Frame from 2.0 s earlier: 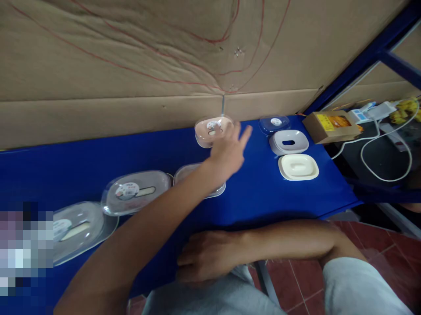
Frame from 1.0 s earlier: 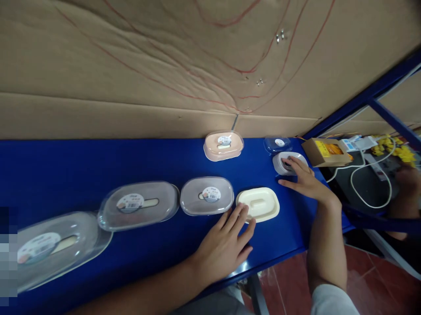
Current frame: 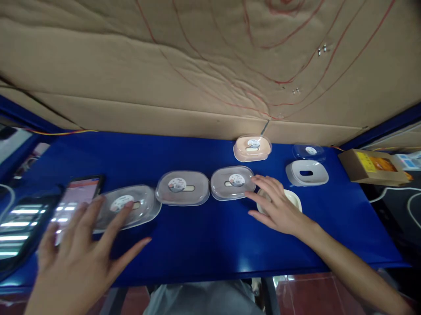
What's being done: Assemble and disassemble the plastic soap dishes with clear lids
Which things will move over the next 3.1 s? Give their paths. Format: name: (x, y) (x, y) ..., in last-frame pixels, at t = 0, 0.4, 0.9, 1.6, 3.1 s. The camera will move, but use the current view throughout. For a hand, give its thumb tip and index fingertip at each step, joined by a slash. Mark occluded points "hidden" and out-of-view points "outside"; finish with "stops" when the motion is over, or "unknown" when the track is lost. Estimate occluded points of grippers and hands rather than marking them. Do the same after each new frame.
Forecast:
gray soap dish body: (129, 210) (128, 182) (137, 150) (130, 150) (127, 149)
clear lid with sticker: (126, 204) (127, 177) (136, 144) (130, 144) (127, 142)
gray soap dish with clear lid: (183, 187) (181, 170) (180, 150) (182, 149) (179, 153)
gray soap dish with clear lid: (232, 182) (225, 169) (220, 150) (224, 146) (224, 146)
left hand: (146, 233)/(130, 202) (162, 192)/(148, 172) (169, 156)/(153, 141) (170, 158)/(168, 140) (173, 162)/(177, 151)
right hand: (250, 211)/(242, 195) (207, 189)/(213, 163) (205, 162)/(206, 142) (193, 167)/(183, 164) (201, 168)/(188, 165)

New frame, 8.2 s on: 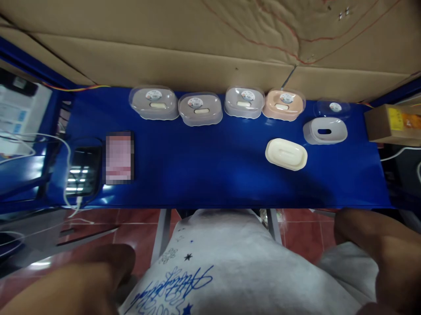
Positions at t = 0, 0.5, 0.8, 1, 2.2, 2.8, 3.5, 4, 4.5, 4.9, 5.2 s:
cream soap dish base: (286, 154) (286, 154) (286, 154) (286, 154) (234, 162) (224, 149) hidden hidden hidden hidden hidden
gray slotted soap dish insert: (325, 131) (325, 131) (325, 131) (325, 131) (275, 146) (239, 139) (231, 153) (230, 155) (229, 157) (230, 159) (231, 161)

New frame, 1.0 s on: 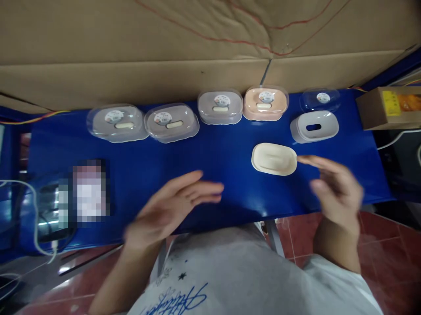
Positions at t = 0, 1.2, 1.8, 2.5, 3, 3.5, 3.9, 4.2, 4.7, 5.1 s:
cream soap dish base: (274, 159) (221, 172) (209, 160) hidden hidden hidden hidden hidden hidden hidden
gray slotted soap dish insert: (314, 127) (263, 150) (222, 149) (216, 165) (214, 168) (214, 169) (215, 171) (217, 173) stops
left hand: (194, 203)/(207, 165) (211, 191)/(215, 162) (206, 179)/(193, 138) (206, 186)/(190, 142) (206, 194)/(199, 147) (206, 192)/(205, 151) (206, 196)/(208, 155) (206, 198)/(207, 155) (204, 197)/(207, 154) (203, 199)/(209, 156)
right hand: (301, 182)/(300, 158) (258, 164)/(263, 133) (220, 170)/(217, 141) (218, 181)/(211, 154) (214, 184)/(201, 161) (215, 185)/(204, 158) (219, 192)/(208, 156) (220, 194)/(208, 157) (219, 194)/(208, 163) (219, 196)/(207, 161)

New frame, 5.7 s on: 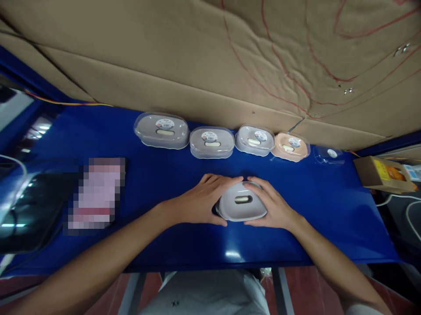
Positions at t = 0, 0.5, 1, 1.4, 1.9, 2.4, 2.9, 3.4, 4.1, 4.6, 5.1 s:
clear lid with sticker: (330, 155) (330, 155) (330, 155) (330, 155) (330, 155) (330, 155) (330, 155) (328, 157) (295, 178) (259, 201) (243, 199)
left hand: (226, 227)/(243, 178) (228, 226)/(245, 178) (228, 225)/(246, 183) (228, 224)/(245, 182) stops
right hand: (243, 222)/(244, 183) (243, 221)/(241, 187) (243, 221)/(242, 186) (244, 221)/(244, 185) (244, 221)/(241, 186) (243, 219)/(237, 193) (276, 199)/(268, 175) (319, 160)/(327, 152) unknown

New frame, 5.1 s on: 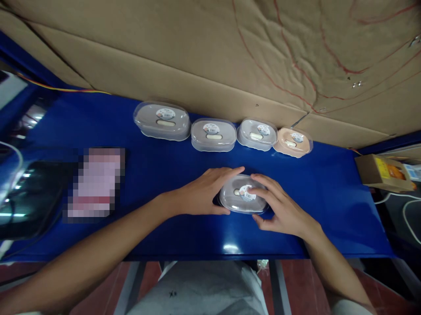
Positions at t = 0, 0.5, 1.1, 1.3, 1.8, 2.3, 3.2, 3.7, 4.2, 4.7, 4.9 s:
gray soap dish body: (162, 123) (162, 123) (162, 123) (162, 123) (163, 128) (169, 148) (231, 211) (228, 204) (195, 183) (217, 208) (217, 208)
clear lid with sticker: (162, 116) (162, 116) (162, 116) (162, 116) (163, 120) (169, 141) (237, 209) (263, 195) (261, 200) (254, 206) (240, 220)
gray slotted soap dish insert: (242, 196) (242, 196) (243, 194) (245, 191) (247, 186) (248, 180) (260, 169) stops
clear lid with sticker: (245, 192) (243, 192) (243, 190) (247, 186) (249, 181) (249, 175) (262, 163) stops
left hand: (228, 214)/(245, 167) (229, 211)/(247, 175) (226, 198)/(243, 168) (207, 159)/(220, 146) (185, 145)/(179, 118) (182, 160)/(175, 129) (225, 238)/(245, 190) (214, 224)/(227, 166) (182, 203)/(194, 167) (206, 210)/(215, 153) (218, 224)/(233, 172)
right hand: (256, 213)/(246, 191) (253, 213)/(244, 191) (246, 212)/(243, 189) (248, 207)/(245, 185) (249, 201)/(250, 174) (250, 193)/(252, 169) (234, 232)/(232, 201) (256, 206)/(262, 181) (248, 210)/(255, 189) (245, 215)/(250, 190) (237, 230)/(242, 206)

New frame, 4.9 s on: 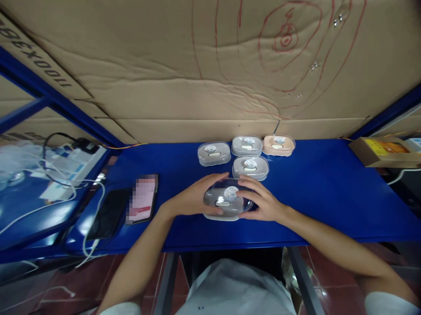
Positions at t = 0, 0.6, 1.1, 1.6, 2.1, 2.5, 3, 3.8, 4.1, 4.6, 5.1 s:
gray soap dish body: (222, 206) (222, 206) (222, 206) (222, 206) (222, 206) (222, 206) (226, 198) (239, 188) (238, 188) (237, 189) (239, 193)
clear lid with sticker: (228, 197) (179, 155) stops
gray soap dish with clear lid: (214, 153) (214, 153) (214, 153) (218, 150) (223, 150) (239, 149) stops
gray slotted soap dish insert: (251, 170) (251, 170) (252, 170) (305, 162) (317, 147) (332, 145) stops
clear lid with sticker: (251, 164) (251, 164) (253, 164) (305, 157) (318, 141) (334, 140) stops
left hand: (222, 213)/(227, 174) (180, 165)/(173, 147) (199, 163)/(196, 145) (210, 159)/(203, 141) (215, 159)/(208, 140) (230, 160)/(224, 138) (221, 180)/(227, 170) (234, 204)/(231, 168) (233, 207)/(228, 166) (231, 209)/(233, 172) (234, 212)/(236, 179)
right hand: (238, 218)/(234, 193) (237, 213)/(227, 194) (244, 185)/(241, 170) (301, 166)/(300, 158) (309, 153)/(308, 139) (271, 168)/(263, 157) (237, 214)/(231, 195) (245, 201)/(240, 177) (244, 200)/(238, 180) (244, 204)/(235, 189) (242, 209)/(237, 179)

